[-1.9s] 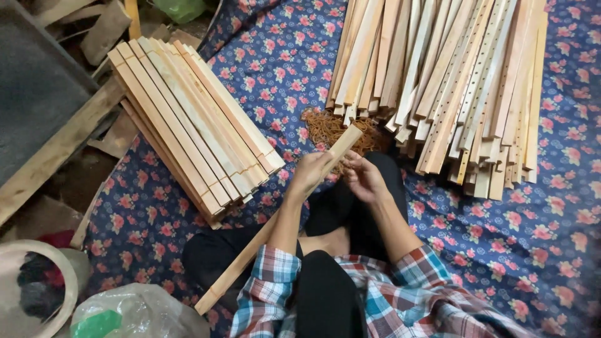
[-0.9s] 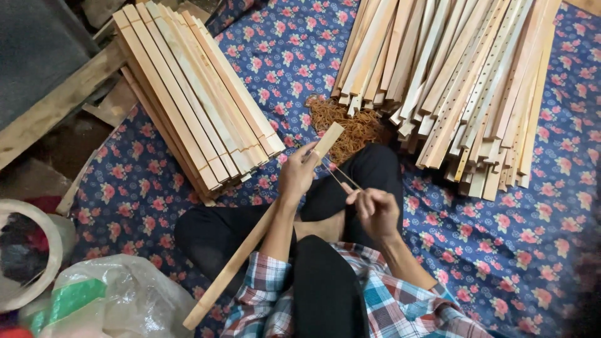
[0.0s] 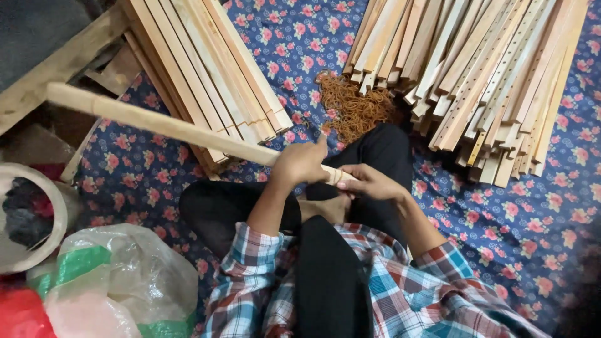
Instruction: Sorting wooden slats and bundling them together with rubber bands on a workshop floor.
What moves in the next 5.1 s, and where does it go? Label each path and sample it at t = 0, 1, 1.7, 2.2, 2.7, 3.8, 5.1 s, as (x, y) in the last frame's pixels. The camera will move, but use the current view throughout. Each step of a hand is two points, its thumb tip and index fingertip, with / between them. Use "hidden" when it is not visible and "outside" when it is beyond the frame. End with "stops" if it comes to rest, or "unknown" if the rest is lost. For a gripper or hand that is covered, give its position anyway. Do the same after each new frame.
banded bundle of wooden slats: (202, 137) (307, 82) (301, 76) (231, 64) (191, 70) (193, 63) (187, 58)
left hand: (331, 180)/(319, 144) (336, 150)/(322, 132) (334, 157)/(319, 135) (283, 140)/(257, 122) (220, 126)/(205, 108) (244, 114)/(220, 100) (380, 127)/(380, 113)
right hand: (335, 184)/(339, 188) (329, 183)/(326, 189) (323, 178)/(321, 168) (275, 160)/(274, 148) (222, 128)/(224, 119) (249, 136)/(245, 126) (360, 167)/(367, 161)

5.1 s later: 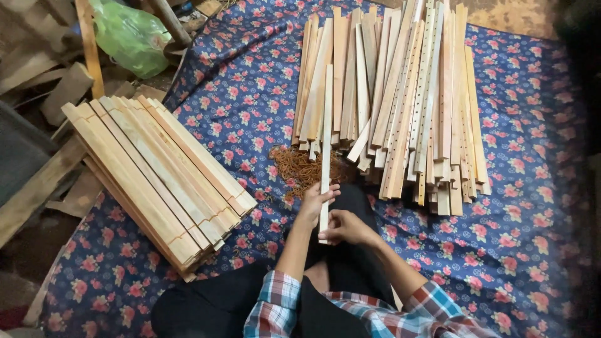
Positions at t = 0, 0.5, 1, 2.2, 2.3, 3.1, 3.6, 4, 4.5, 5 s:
bundle of pale wooden slats: (326, 153) (316, 168) (313, 161) (319, 183) (313, 194) (264, 270) (265, 271) stops
left hand: (331, 191)/(328, 178) (322, 199)/(319, 188) (317, 190)/(320, 184) (289, 235)/(291, 209) (275, 250)/(278, 222) (298, 241)/(283, 225) (299, 243)/(287, 226) (296, 243)/(285, 227) (295, 244)/(287, 227) (312, 202)/(317, 211)
right hand: (321, 236)/(327, 227) (333, 122)/(337, 118) (333, 108)/(337, 107) (344, 147)/(351, 147) (355, 141)/(361, 137) (307, 207)/(302, 191) (316, 197)/(309, 190) (315, 197)/(309, 191) (314, 197)/(309, 194) (320, 195)/(306, 197)

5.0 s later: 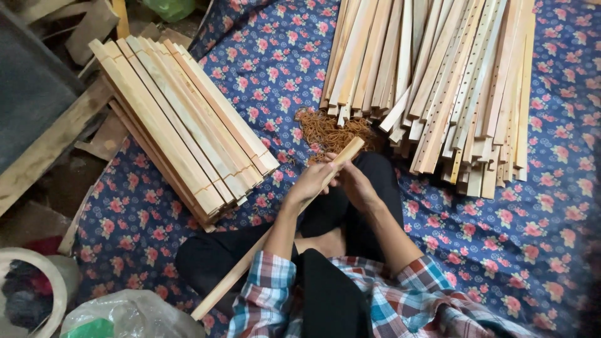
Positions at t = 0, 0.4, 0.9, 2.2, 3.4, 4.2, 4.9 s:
bundle of pale wooden slats: (279, 228) (268, 233) (258, 234) (253, 251) (228, 263) (247, 117) (276, 130)
rubber band: hidden hidden (319, 128) (321, 187) (311, 223) hidden hidden
left hand: (334, 164)/(337, 174) (319, 176)/(321, 184) (305, 175)/(308, 184) (293, 178)/(294, 160) (298, 226)/(310, 218) (290, 155)/(237, 143) (301, 161)/(300, 160)
right hand: (344, 157)/(329, 158) (321, 127)/(316, 123) (320, 130)/(319, 125) (363, 197)/(357, 216) (330, 240)/(321, 193) (312, 220)/(308, 216) (315, 217)/(298, 216)

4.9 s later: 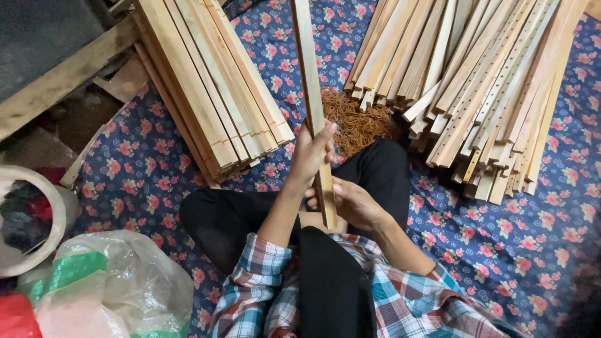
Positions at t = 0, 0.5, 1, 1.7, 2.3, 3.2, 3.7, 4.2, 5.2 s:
bundle of pale wooden slats: (313, 89) (307, 92) (330, 96) (315, 167) (292, 210) (289, 199) (290, 206) (274, 197) (232, 191)
rubber band: hidden hidden hidden hidden hidden (343, 140) (360, 145) (352, 144) (353, 168)
left hand: (333, 125)/(329, 126) (328, 124)/(324, 125) (335, 155)/(327, 148) (331, 164)/(330, 154) (356, 144)/(348, 157) (339, 125)/(337, 130) (346, 133)/(344, 142) (344, 142)/(338, 148) (349, 168)/(342, 174)
right hand: (334, 184)/(315, 182) (329, 190)/(316, 195) (337, 173)/(327, 162) (385, 91)/(404, 67) (396, 112)/(378, 114) (343, 141)/(341, 140) (371, 145)/(372, 129) (357, 147)/(352, 138) (366, 162)/(363, 156)

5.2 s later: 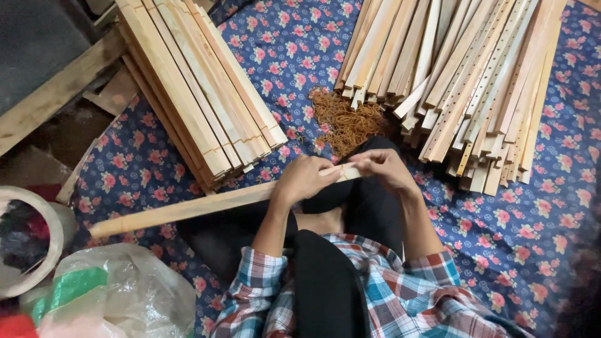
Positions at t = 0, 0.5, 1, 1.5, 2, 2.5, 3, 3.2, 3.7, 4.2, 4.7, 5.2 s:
bundle of pale wooden slats: (225, 200) (250, 87) (312, 81) (316, 80) (319, 82) (261, 91) (195, 77) (187, 86) (174, 83) (190, 78) stops
orange-tinted wooden slat: hidden hidden hidden hidden hidden hidden hidden hidden hidden hidden (394, 22) (407, 23)
left hand: (339, 173)/(333, 178) (344, 144)/(349, 106) (333, 116)/(334, 124) (337, 123)/(332, 127) (337, 131)/(331, 137) (281, 127)/(276, 124) (219, 116)/(199, 107) (217, 114)/(197, 105) (216, 116)/(198, 109) (318, 142)/(320, 141) (351, 168)/(345, 164) (346, 128)/(343, 130)
right hand: (357, 165)/(354, 159) (341, 181)/(332, 179) (329, 176)/(319, 182) (330, 171)/(318, 182) (318, 195)/(315, 193) (282, 172)/(283, 150) (224, 135)/(220, 121) (226, 133)/(220, 119) (222, 133)/(216, 125) (334, 135)/(332, 130) (355, 85)/(377, 72) (357, 95)/(385, 79)

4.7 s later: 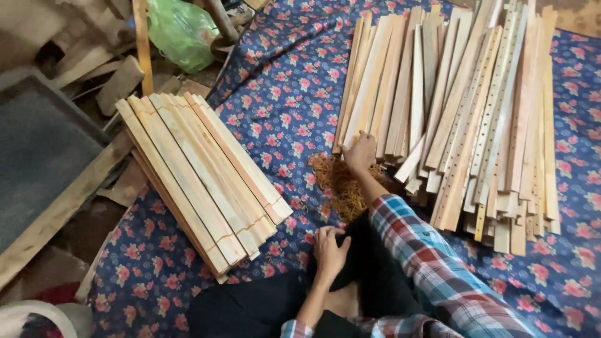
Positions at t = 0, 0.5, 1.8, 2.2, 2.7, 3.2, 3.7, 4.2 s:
orange-tinted wooden slat: (367, 84) (379, 85) (352, 142) (344, 153) (323, 203) (271, 265) (265, 286) (258, 290)
left hand: (350, 238)/(343, 234) (339, 194)/(336, 194) (335, 180)/(348, 185) (343, 198)/(338, 192) (296, 265)/(299, 251) (281, 244)/(272, 236) (328, 266)/(307, 227) (309, 254)/(299, 237)
right hand: (341, 146)/(360, 131) (344, 158)/(369, 137) (342, 208)/(348, 200) (341, 216)/(350, 222) (356, 156)/(361, 156) (314, 204)/(321, 195) (315, 231)/(320, 221) (351, 205)/(345, 194)

